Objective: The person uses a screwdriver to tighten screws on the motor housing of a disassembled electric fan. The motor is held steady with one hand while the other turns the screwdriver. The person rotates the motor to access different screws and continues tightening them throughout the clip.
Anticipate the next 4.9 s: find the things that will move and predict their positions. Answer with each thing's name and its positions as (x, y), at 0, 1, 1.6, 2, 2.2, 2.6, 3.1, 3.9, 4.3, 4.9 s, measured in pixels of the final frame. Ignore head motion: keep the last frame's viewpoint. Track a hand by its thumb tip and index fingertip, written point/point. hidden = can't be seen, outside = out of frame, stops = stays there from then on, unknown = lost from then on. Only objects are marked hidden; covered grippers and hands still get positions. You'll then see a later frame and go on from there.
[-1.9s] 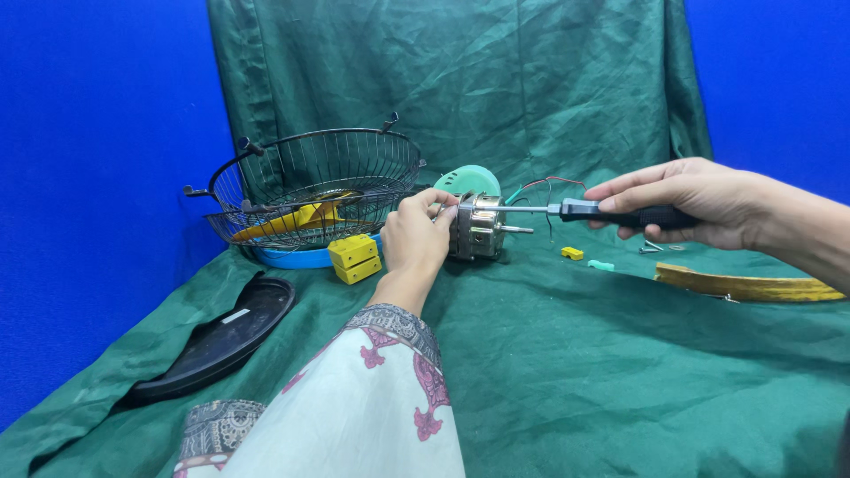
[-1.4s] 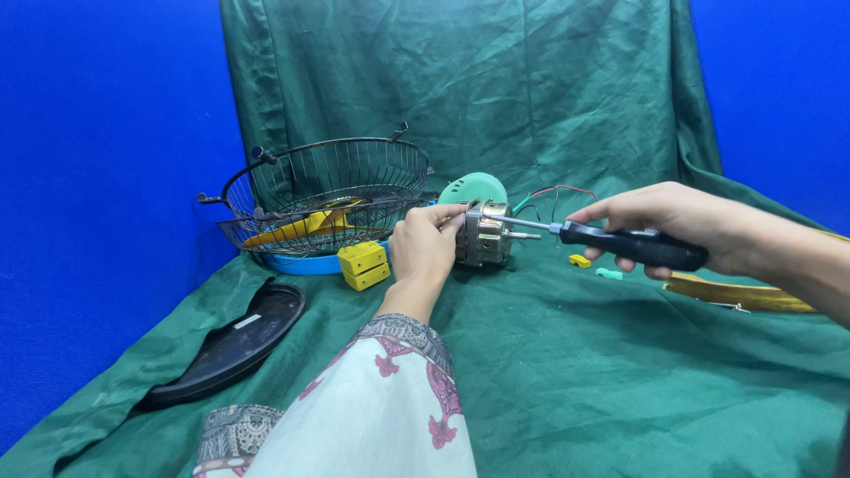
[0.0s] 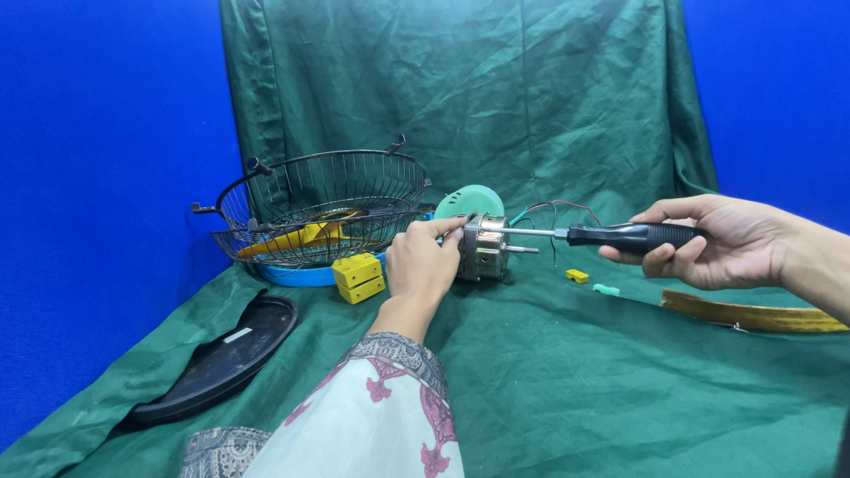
black-handled screwdriver: (592, 236) (575, 231) (574, 230) (576, 229) (575, 229) (574, 231) (574, 235) stops
left hand: (458, 230)/(459, 216) (476, 243)/(451, 219) (474, 244)/(452, 218) (475, 245)/(456, 219) (476, 246)/(455, 218) (473, 245)/(453, 218) (475, 245)/(452, 217) (470, 244)/(452, 217) stops
right hand: (650, 217)/(625, 242) (608, 247)/(591, 210) (612, 245)/(593, 219) (618, 223)/(604, 221) (633, 213)/(615, 223) (615, 239)/(596, 228) (632, 222)/(619, 232) (613, 244)/(587, 232) (620, 221)/(586, 230) (622, 248)/(605, 245)

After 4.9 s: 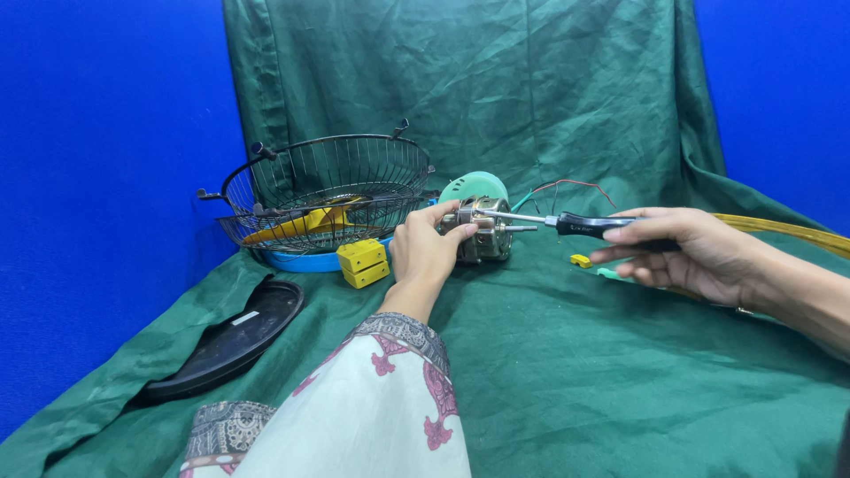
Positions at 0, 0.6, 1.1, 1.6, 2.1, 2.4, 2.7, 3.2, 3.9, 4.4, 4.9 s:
black-handled screwdriver: (579, 224) (588, 220) (589, 223) (591, 220) (588, 214) (593, 220) (592, 220) (594, 219) (579, 227) (598, 210) (600, 221)
left hand: (474, 227)/(458, 202) (461, 214)/(461, 207) (462, 213)/(460, 210) (463, 211)/(461, 210) (457, 209)/(455, 208) (462, 211)/(460, 207) (461, 212)/(459, 207) (461, 213)/(461, 208) (453, 214)/(454, 209) (469, 210)/(471, 202) (468, 209)/(471, 198)
right hand: (627, 233)/(610, 231) (657, 193)/(633, 228) (650, 217)/(634, 226) (654, 220)/(632, 210) (637, 211)/(622, 210) (655, 191)/(626, 210) (649, 199)/(628, 210) (650, 210)/(630, 212) (634, 214)/(609, 225) (651, 211)/(620, 197) (643, 224)/(615, 213)

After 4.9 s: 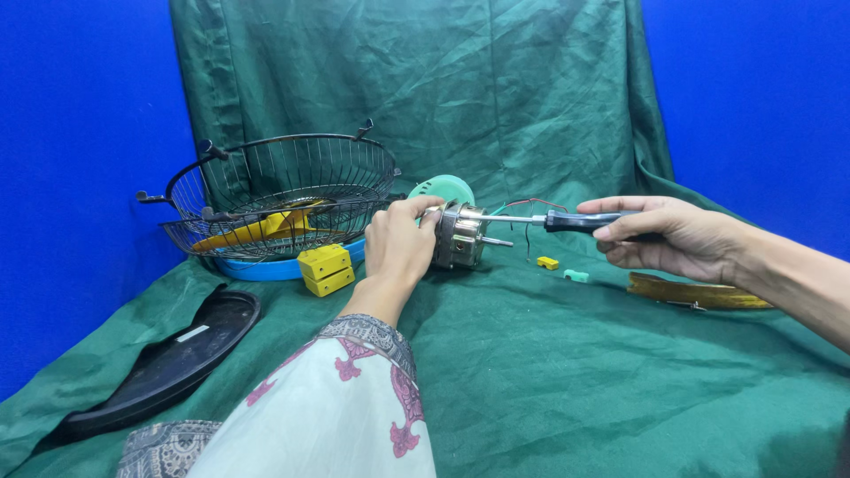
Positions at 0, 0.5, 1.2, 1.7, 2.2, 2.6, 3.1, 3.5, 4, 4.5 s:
right hand: (603, 224)/(577, 214) (601, 208)/(578, 212) (620, 205)/(597, 228) (626, 213)/(595, 224) (618, 219)/(593, 213) (617, 202)/(590, 219) (628, 182)/(594, 219) (634, 203)/(610, 218) (625, 207)/(600, 217) (617, 211)/(604, 200)

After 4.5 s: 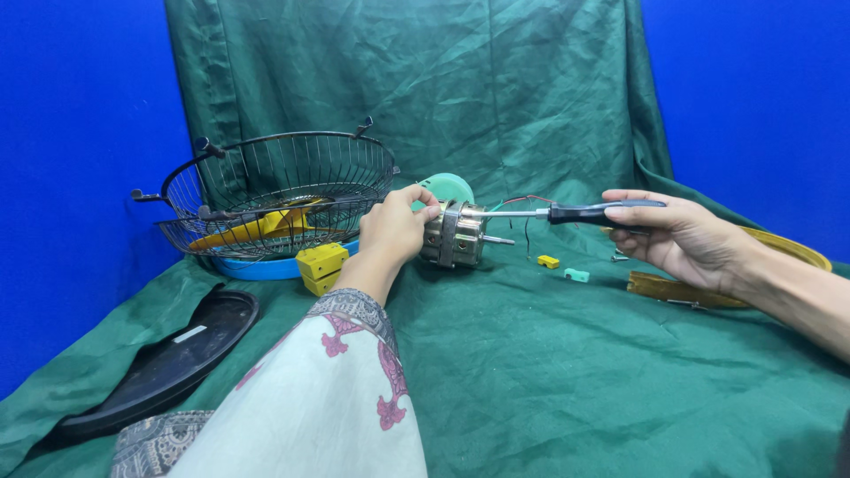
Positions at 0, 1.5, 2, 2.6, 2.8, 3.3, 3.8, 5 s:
black-handled screwdriver: (564, 214) (568, 213) (602, 222) (591, 216) (581, 219) stops
metal fan motor with wires: (452, 235) (453, 236) (474, 241) (468, 240) stops
left hand: (435, 208)/(433, 210) (433, 209)/(431, 209) (458, 213)/(454, 212) (457, 216)/(452, 214) (451, 216)/(447, 217) (450, 218)/(449, 218) stops
right hand: (619, 211)/(605, 200) (622, 197)/(596, 204) (662, 203)/(627, 212) (641, 210)/(622, 207) (633, 215)/(607, 203) (637, 223)/(614, 201) (630, 224)/(603, 202) (643, 207)/(619, 198)

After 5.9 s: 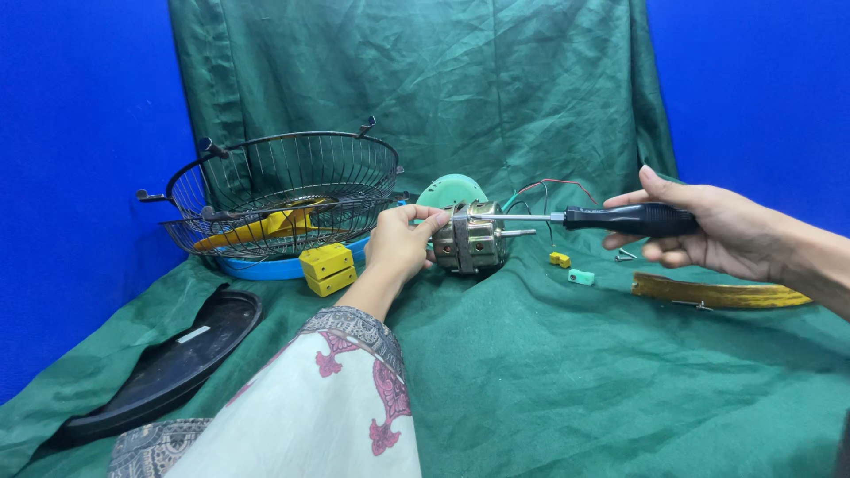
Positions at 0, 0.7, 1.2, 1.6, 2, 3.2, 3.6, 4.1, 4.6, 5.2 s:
black-handled screwdriver: (583, 219) (583, 215) (580, 215) (582, 211) (580, 213) (580, 217) (580, 212) (588, 219) (611, 152) (582, 154)
left hand: (447, 219)/(441, 222) (451, 219)/(444, 220) (445, 216)/(438, 221) (446, 217)/(439, 220) (448, 216)/(440, 219) (447, 216)/(439, 222) (445, 216)/(438, 222) (447, 217)/(440, 221) (551, 239)/(540, 229) (523, 253)/(452, 184)
right hand: (636, 199)/(614, 197) (637, 190)/(611, 197) (635, 188)/(608, 198) (649, 173)/(618, 207) (635, 211)/(606, 209) (635, 230)/(614, 202) (635, 208)/(617, 195) (633, 228)/(623, 217) (659, 158)/(614, 172) (537, 212)/(562, 199)

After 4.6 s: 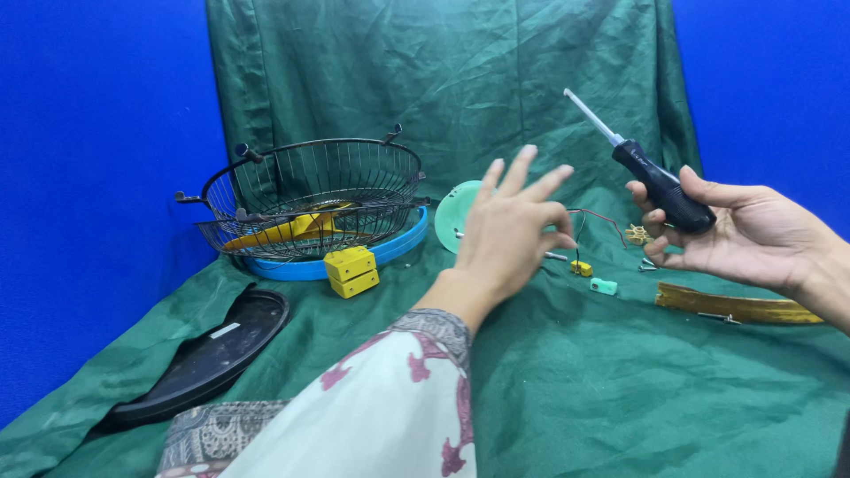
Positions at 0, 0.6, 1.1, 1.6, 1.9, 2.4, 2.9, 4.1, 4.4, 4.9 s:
black-handled screwdriver: (636, 161) (606, 163) (596, 152) (615, 231) (634, 196) (633, 183) (615, 169) (658, 238) (655, 240) (646, 242)
metal fan motor with wires: (499, 244) (503, 242) (503, 242) (498, 233) (506, 229) (557, 229) (554, 240) (539, 251) stops
long silver motor screw: hidden hidden (541, 226) (604, 278) (601, 283) hidden hidden hidden hidden hidden
left hand: (573, 247)/(562, 237) (545, 260)/(474, 190) (553, 247)/(479, 219) (529, 248)/(468, 217) (537, 249)/(481, 212) (596, 255)/(522, 208) (597, 268)/(545, 216) (545, 248)/(534, 214) (546, 248)/(527, 213) (540, 250)/(520, 224)
right hand: (686, 168)/(638, 181) (559, 219)/(585, 207) (569, 222)/(588, 204) (630, 274)/(646, 265) (608, 228)/(625, 238) (584, 220)/(605, 214) (579, 214)/(602, 216) (648, 250)/(660, 257) (642, 253)/(649, 259) (645, 242)/(668, 264)

